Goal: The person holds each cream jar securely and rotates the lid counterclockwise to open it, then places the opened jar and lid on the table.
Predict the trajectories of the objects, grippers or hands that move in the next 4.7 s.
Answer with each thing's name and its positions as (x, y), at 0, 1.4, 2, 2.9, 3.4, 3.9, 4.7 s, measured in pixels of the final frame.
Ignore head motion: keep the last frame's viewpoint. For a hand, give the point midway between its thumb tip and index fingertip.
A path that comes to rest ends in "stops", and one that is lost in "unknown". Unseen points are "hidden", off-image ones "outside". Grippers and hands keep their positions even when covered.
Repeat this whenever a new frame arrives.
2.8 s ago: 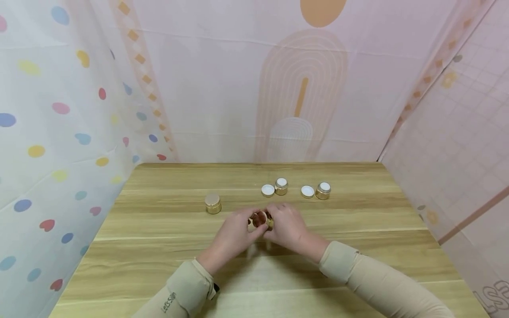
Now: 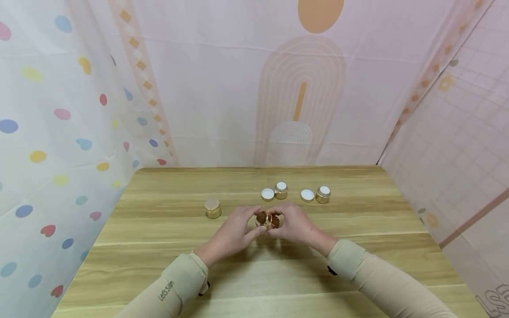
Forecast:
gold jar lid with white lining: (263, 219) (263, 222) (264, 223) (262, 224) (262, 225) (261, 228) (264, 229)
left hand: (252, 216) (253, 221) (250, 222) (252, 224) (252, 224) (253, 227) (255, 229)

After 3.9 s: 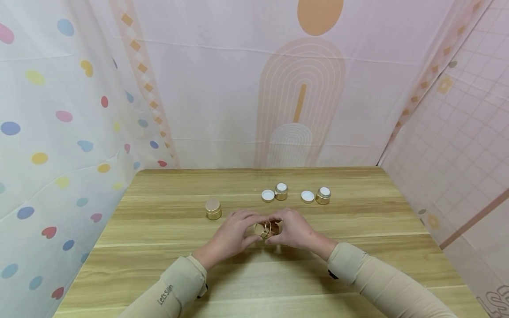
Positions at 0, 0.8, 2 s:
small gold cream jar: (272, 229) (273, 229) (286, 209)
gold jar lid with white lining: (262, 229) (264, 230) (270, 212)
left hand: (253, 228) (255, 230) (259, 214)
right hand: (252, 230) (253, 232) (272, 211)

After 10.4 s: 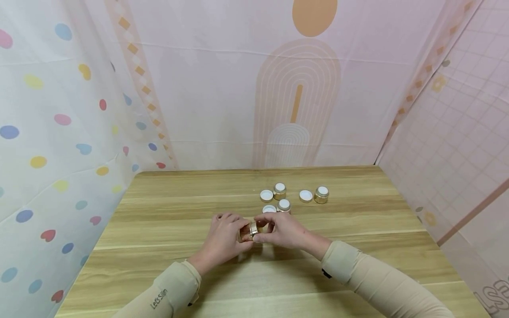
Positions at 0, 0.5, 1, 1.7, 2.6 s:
small gold cream jar: (246, 232) (246, 232) (248, 234) (241, 230) (233, 216)
gold jar lid with white lining: (254, 230) (254, 229) (256, 232) (266, 229) (247, 215)
left hand: (242, 232) (242, 232) (242, 235) (234, 229) (226, 216)

